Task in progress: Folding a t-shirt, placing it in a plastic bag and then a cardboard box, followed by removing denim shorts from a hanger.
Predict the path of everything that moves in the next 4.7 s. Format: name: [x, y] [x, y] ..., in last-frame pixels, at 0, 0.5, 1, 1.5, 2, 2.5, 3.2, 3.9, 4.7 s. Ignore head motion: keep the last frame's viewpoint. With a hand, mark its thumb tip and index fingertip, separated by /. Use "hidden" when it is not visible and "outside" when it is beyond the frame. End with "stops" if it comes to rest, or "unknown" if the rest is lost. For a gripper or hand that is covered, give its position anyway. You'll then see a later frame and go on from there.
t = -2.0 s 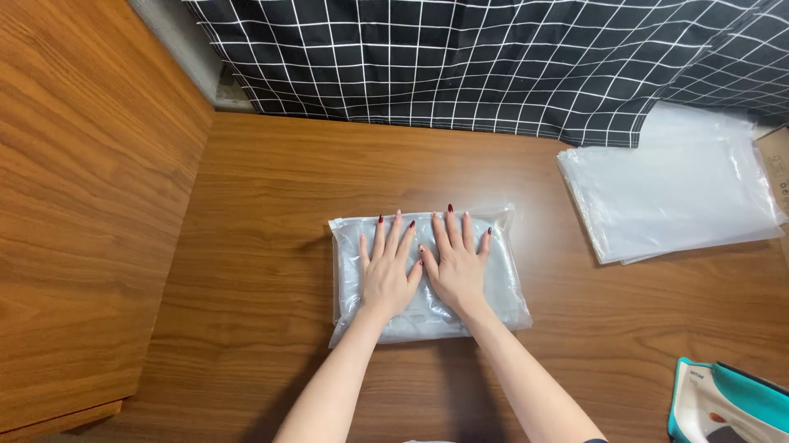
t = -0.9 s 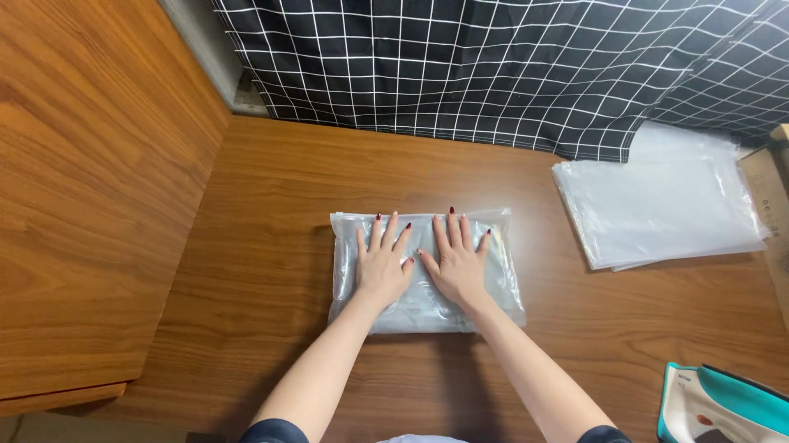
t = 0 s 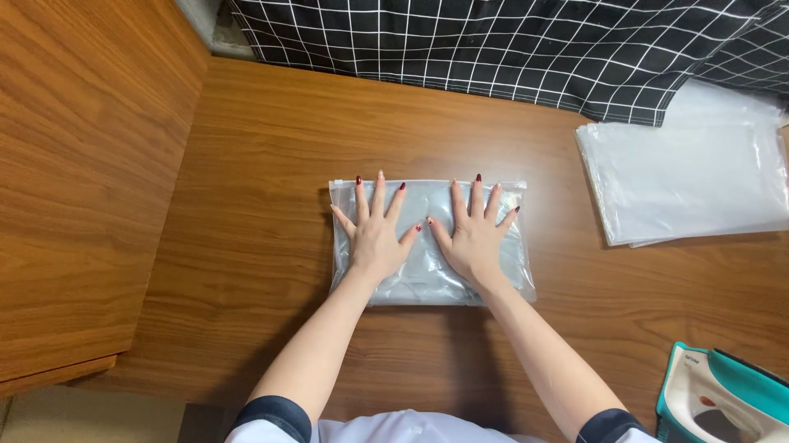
folded gray t-shirt in clear plastic bag: [430, 242] [430, 242] [430, 242] [430, 242] [430, 242] [429, 241] [364, 221] [309, 193] [290, 154]
left hand: [416, 228]/[402, 191] [418, 227]/[402, 192] [418, 229]/[403, 193] [417, 229]/[403, 194] [415, 231]/[402, 195] [344, 248]/[319, 244] [247, 237]/[249, 249] [226, 267]/[189, 250] outside
right hand: [429, 219]/[454, 183] [430, 220]/[454, 185] [429, 223]/[456, 187] [429, 224]/[457, 188] [430, 225]/[458, 188] [513, 242]/[536, 236] [429, 239]/[433, 260] [319, 259]/[334, 219] outside

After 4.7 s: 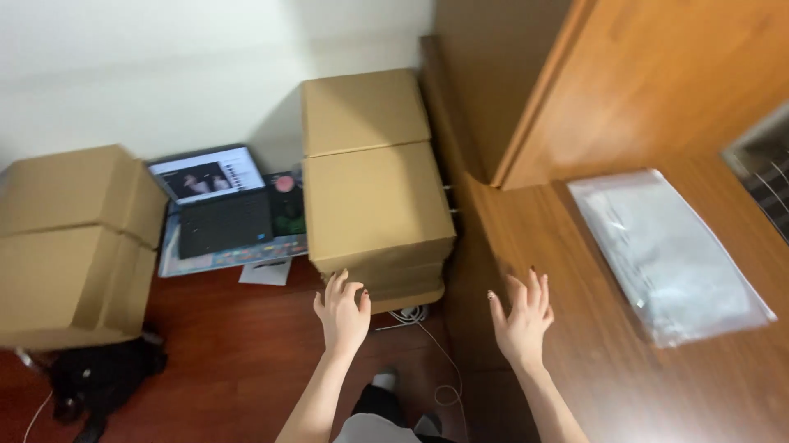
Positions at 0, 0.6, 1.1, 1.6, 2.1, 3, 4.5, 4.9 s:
brown cardboard mailer box: [364, 113] [364, 113] [364, 113] [364, 113] [366, 125] [356, 109] [398, 263] [589, 415]
left hand: [364, 295]/[363, 291] [269, 271]/[266, 268] [275, 208]/[267, 203] [287, 150]/[269, 146] [310, 140]/[305, 149] [292, 113]/[298, 131] unknown
right hand: [493, 297]/[510, 281] [369, 234]/[385, 219] [363, 179]/[381, 171] [385, 121]/[410, 118] [404, 115]/[429, 120] [387, 75]/[409, 83] [457, 399]/[478, 376] outside

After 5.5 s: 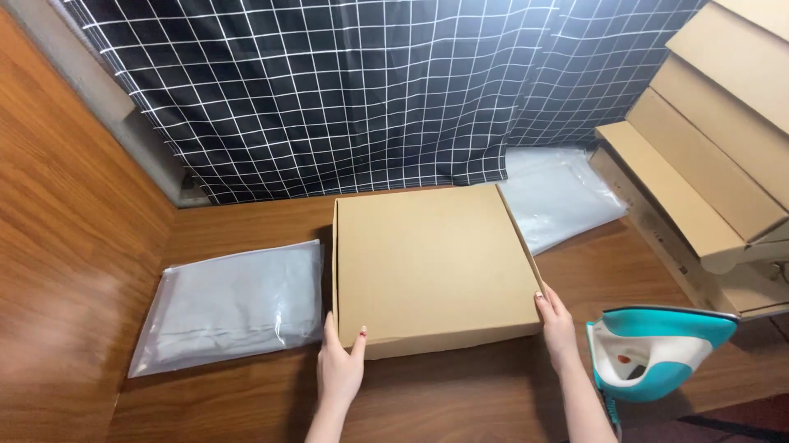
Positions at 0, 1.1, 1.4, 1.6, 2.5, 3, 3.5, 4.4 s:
folded gray t-shirt in clear plastic bag: [234, 305] [234, 305] [234, 305] [234, 305] [234, 305] [234, 305] [234, 305] [254, 316]
brown cardboard mailer box: [432, 268] [431, 265] [429, 268] [432, 262] [417, 215] [416, 202] [424, 208] [424, 208]
left hand: [361, 332]/[330, 314] [335, 325]/[328, 336] [330, 339]/[323, 383] [327, 330]/[302, 374] [318, 161]/[313, 162] [324, 147]/[298, 142] [195, 345]/[193, 352] [147, 367]/[148, 374]
right hand: [539, 299]/[537, 285] [527, 299]/[540, 312] [525, 315]/[536, 346] [543, 303]/[548, 319] [499, 148]/[530, 122] [485, 146]/[524, 120] [291, 240]/[274, 235] [306, 257]/[309, 254]

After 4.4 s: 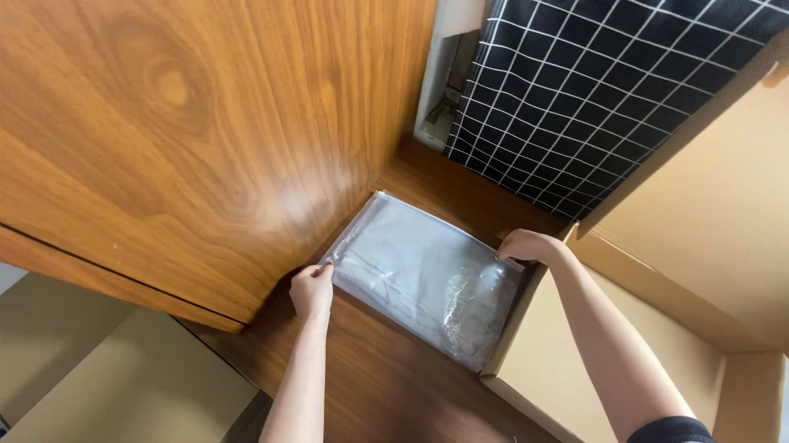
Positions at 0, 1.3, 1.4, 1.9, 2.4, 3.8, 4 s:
folded gray t-shirt in clear plastic bag: [423, 278] [725, 418] [716, 424] [656, 381] [661, 385] hidden hidden
brown cardboard mailer box: [666, 308] [666, 308] [666, 308] [666, 308] [659, 304] [621, 390] [611, 384]
left hand: [334, 266]/[329, 270] [585, 368]/[560, 393] [595, 372]/[568, 392] [568, 335]/[544, 345] [656, 198]/[619, 193] [466, 426]/[505, 381] [464, 435]/[478, 381]
right hand: [501, 260]/[501, 257] outside outside [760, 353]/[780, 348] outside outside outside

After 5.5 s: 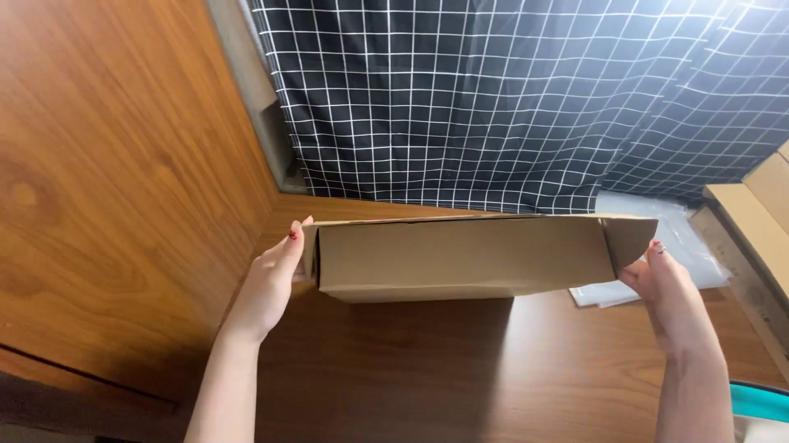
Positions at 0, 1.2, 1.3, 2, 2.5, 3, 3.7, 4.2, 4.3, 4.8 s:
brown cardboard mailer box: [462, 256] [448, 235] [449, 234] [441, 231] [440, 238] [457, 278] [437, 285] [440, 290] [440, 290] [431, 323]
left hand: [299, 228]/[312, 218] [314, 193]/[304, 238] [314, 193]/[305, 235] [345, 200]/[354, 188] [382, 192]/[377, 176] [359, 250]/[349, 229] [382, 335]/[364, 309] [386, 279]/[367, 256] [370, 288]/[348, 266] [331, 361]/[316, 360]
right hand: [647, 242]/[625, 238] [606, 190]/[610, 228] [605, 191]/[608, 227] [532, 193]/[520, 183] [492, 182]/[497, 176] [562, 243]/[565, 238] [486, 336]/[507, 309] [469, 267]/[493, 246] [492, 272]/[524, 252] [487, 325]/[508, 304]

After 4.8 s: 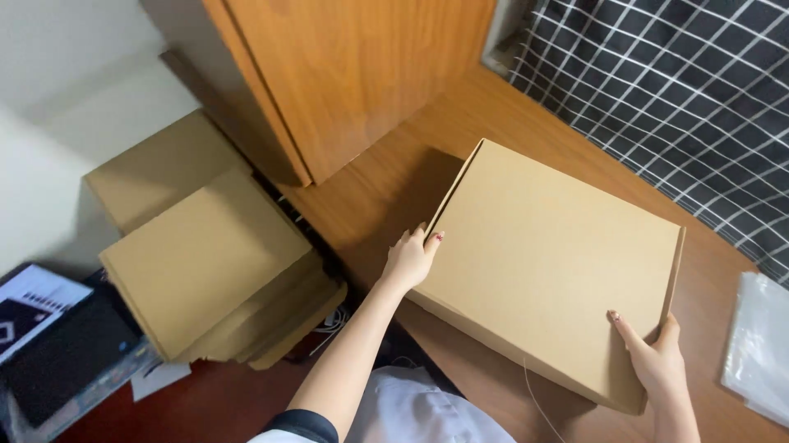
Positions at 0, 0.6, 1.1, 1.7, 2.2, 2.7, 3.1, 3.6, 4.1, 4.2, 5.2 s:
brown cardboard mailer box: [549, 271] [351, 364] [121, 311] [144, 257] [122, 271] [122, 271] hidden hidden hidden hidden hidden
left hand: [437, 233]/[423, 225] [220, 426]/[224, 394] [35, 398]/[53, 382] [106, 321]/[91, 320] [79, 393]/[67, 404] outside outside outside unknown
right hand: [613, 314]/[651, 315] [435, 366]/[458, 305] [212, 278]/[243, 222] [226, 243]/[245, 208] [177, 273]/[193, 241] outside outside unknown

